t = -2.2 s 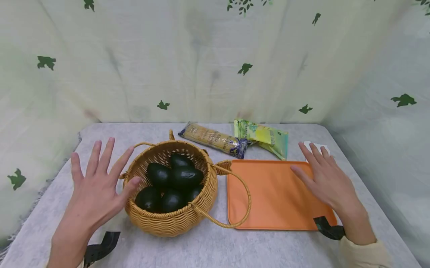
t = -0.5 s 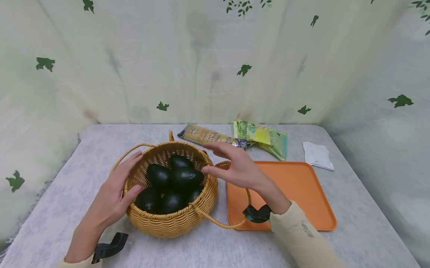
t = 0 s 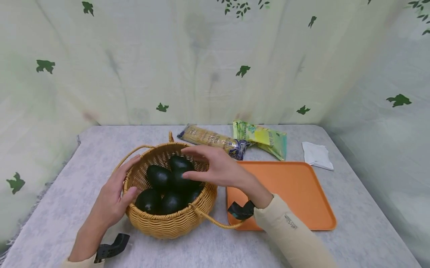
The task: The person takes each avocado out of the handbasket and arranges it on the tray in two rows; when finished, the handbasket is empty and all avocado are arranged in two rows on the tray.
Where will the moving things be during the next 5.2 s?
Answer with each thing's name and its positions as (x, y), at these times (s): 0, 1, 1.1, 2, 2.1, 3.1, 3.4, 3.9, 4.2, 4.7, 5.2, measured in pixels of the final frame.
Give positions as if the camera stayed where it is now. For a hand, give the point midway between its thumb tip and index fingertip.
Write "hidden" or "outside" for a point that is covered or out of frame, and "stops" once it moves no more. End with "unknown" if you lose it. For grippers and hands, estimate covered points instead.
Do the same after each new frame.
dark green avocado: (185, 180) (185, 180) (185, 180) (181, 179) (181, 179) (174, 181) (172, 179) (176, 177) (182, 173) (187, 170) (190, 165)
right hand: (177, 165) (157, 177) (158, 177) (166, 181) (166, 181) (158, 184) (158, 182) (165, 175) (173, 169) (179, 168) (184, 165)

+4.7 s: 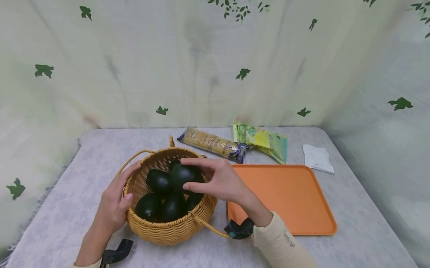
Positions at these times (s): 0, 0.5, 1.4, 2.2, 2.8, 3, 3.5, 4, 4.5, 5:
dark green avocado: (185, 178) (188, 174) (213, 168) (230, 160) (239, 162) (241, 165) (240, 172) (238, 176) (237, 172) (236, 173)
right hand: (178, 174) (183, 171) (209, 164) (226, 155) (234, 157) (235, 157) (233, 163) (231, 167) (232, 169) (236, 165)

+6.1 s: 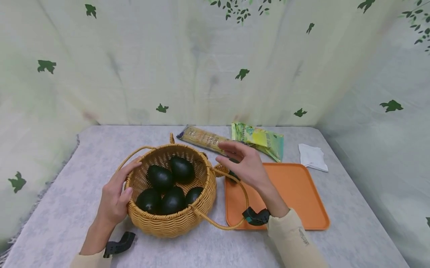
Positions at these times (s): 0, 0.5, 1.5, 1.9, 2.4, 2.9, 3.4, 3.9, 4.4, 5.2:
right hand: (212, 152) (197, 151) (170, 149) (160, 148) (155, 144) (146, 157) (145, 165) (143, 170) (147, 171) (147, 171)

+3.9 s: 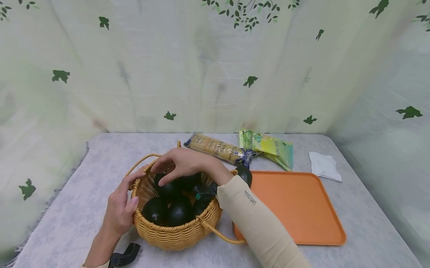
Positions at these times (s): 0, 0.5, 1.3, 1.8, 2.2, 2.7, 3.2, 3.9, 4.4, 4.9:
right hand: (151, 178) (155, 178) (155, 178) (155, 180) (155, 180) (156, 183) (159, 187) (158, 188) (158, 187) (157, 181)

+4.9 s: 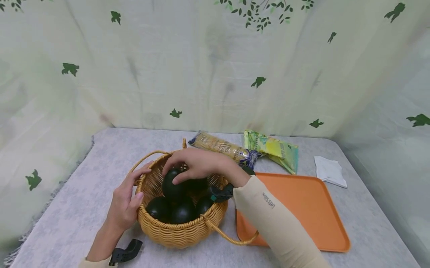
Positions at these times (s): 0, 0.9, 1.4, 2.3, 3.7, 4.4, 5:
dark green avocado: (175, 185) (180, 186) (185, 186) (190, 185) (210, 179) (232, 167) (249, 165)
right hand: (163, 179) (174, 176) (180, 178) (189, 178) (214, 172) (234, 159) (249, 156)

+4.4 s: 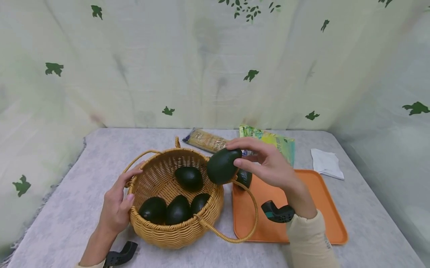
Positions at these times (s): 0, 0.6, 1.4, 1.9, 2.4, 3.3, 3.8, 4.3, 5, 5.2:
dark green avocado: (224, 165) (242, 162) (255, 166) (261, 171) (263, 176) (264, 175) (263, 179) stops
right hand: (226, 157) (242, 153) (253, 156) (256, 160) (256, 165) (255, 165) (254, 171) (253, 169) (248, 157) (242, 156)

